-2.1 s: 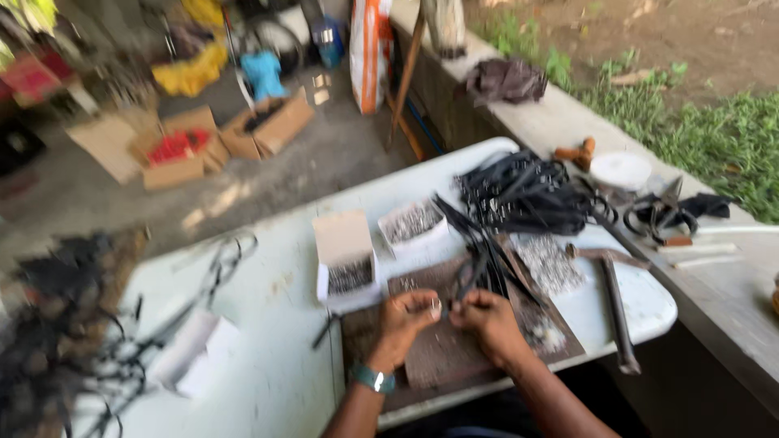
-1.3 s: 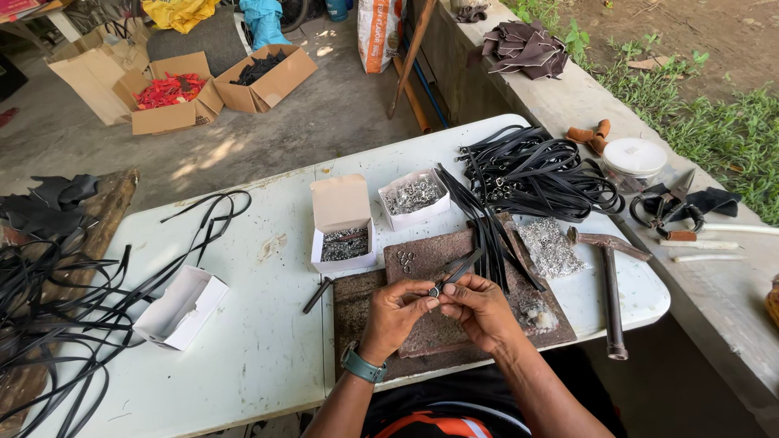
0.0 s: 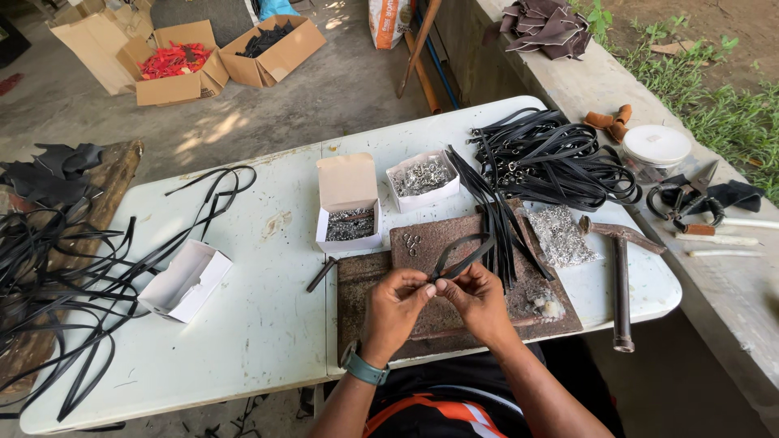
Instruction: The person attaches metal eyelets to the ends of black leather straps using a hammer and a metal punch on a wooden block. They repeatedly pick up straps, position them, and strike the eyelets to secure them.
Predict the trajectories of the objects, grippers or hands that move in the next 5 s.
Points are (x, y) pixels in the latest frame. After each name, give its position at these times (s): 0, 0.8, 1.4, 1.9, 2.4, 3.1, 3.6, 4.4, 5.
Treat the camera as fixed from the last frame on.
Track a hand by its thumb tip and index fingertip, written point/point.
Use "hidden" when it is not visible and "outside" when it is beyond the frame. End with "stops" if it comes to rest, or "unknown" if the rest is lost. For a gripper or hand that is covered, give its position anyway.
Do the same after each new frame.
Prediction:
black leather strap: (463, 253) (461, 254) (468, 260) (468, 267) (471, 272) (478, 269) (466, 272) (451, 281) (440, 294)
small metal swivel clasp: (432, 281) (436, 289) (439, 300) (437, 303) (437, 308) (442, 314) (435, 304) (420, 310) (405, 335)
left hand: (432, 289)/(426, 280) (433, 291)/(429, 289) (433, 308)/(433, 303) (435, 309)/(431, 305) (434, 312)/(429, 310) (435, 322)/(425, 319) (436, 315)/(436, 297) (417, 316)/(419, 310) (408, 340)/(401, 335)
right hand: (441, 284)/(445, 280) (447, 299)/(448, 291) (447, 308)/(447, 295) (446, 313)/(449, 303) (448, 316)/(452, 305) (452, 321)/(456, 312) (440, 308)/(455, 289) (430, 320)/(431, 311) (425, 339)/(423, 329)

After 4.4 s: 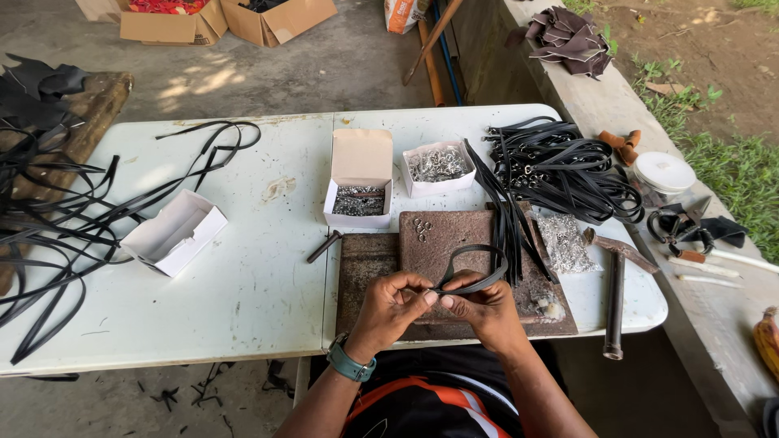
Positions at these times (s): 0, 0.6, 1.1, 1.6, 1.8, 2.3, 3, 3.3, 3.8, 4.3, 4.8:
black leather strap: (471, 268) (457, 279) (420, 280) (431, 284) (436, 284) (438, 287) (441, 277) (441, 278) (418, 289) (406, 290) (432, 314)
small metal swivel clasp: (436, 291) (419, 314) (387, 303) (359, 294) (360, 291) (361, 293) (361, 296) (361, 297) (359, 296) (356, 292) (378, 327)
left hand: (434, 297)/(434, 291) (420, 319)/(413, 313) (356, 301)/(363, 296) (348, 317)/(364, 302) (357, 304)/(361, 297) (355, 291)/(345, 289) (359, 294)/(357, 296) (358, 293)/(356, 297) (357, 294)/(354, 299) (357, 292)/(352, 300) (380, 326)/(373, 330)
right hand: (444, 303)/(445, 294) (434, 320)/(433, 310) (465, 289)/(463, 267) (385, 302)/(370, 291) (394, 305)/(375, 294) (392, 305)/(374, 293) (393, 309)/(371, 296) (391, 306)/(367, 295) (373, 206)/(374, 206) (376, 195)/(375, 193) (379, 244)/(371, 240)

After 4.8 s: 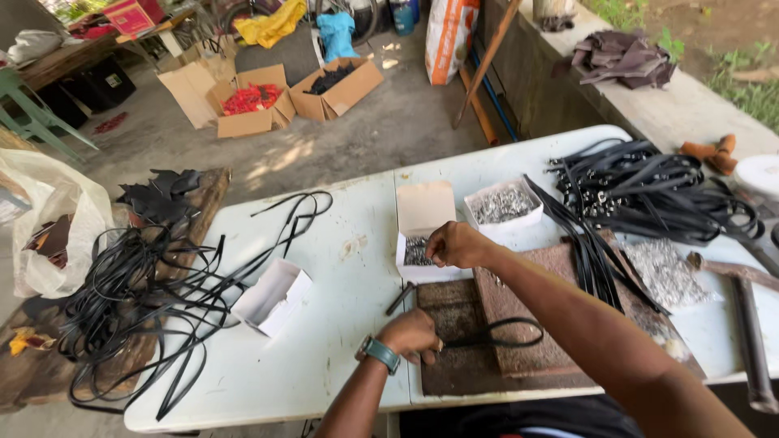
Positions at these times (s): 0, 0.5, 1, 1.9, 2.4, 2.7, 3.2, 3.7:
black leather strap: (493, 335) (475, 325) (456, 315) (450, 313) (448, 307) (505, 305) (505, 305) (506, 315)
small metal swivel clasp: (439, 344) (421, 310) (423, 310) (426, 310) (426, 310) (426, 310) hidden hidden
metal punch rod: (399, 298) (399, 298) (399, 298) (407, 252) (448, 285) (430, 308) (441, 315) (469, 302)
left hand: (439, 343)/(431, 346) (418, 308)/(413, 306) (421, 311)/(414, 314) (391, 255)/(387, 252) (407, 280)/(403, 271) (411, 313)/(412, 305) (422, 318)/(425, 309) (426, 301)/(421, 284)
right hand: (439, 259)/(431, 254) (434, 311)/(426, 290) (432, 307)/(423, 294) (459, 299)/(438, 272) (474, 319)/(464, 299) (459, 325)/(442, 309) (456, 333)/(439, 319) (458, 339)/(438, 318)

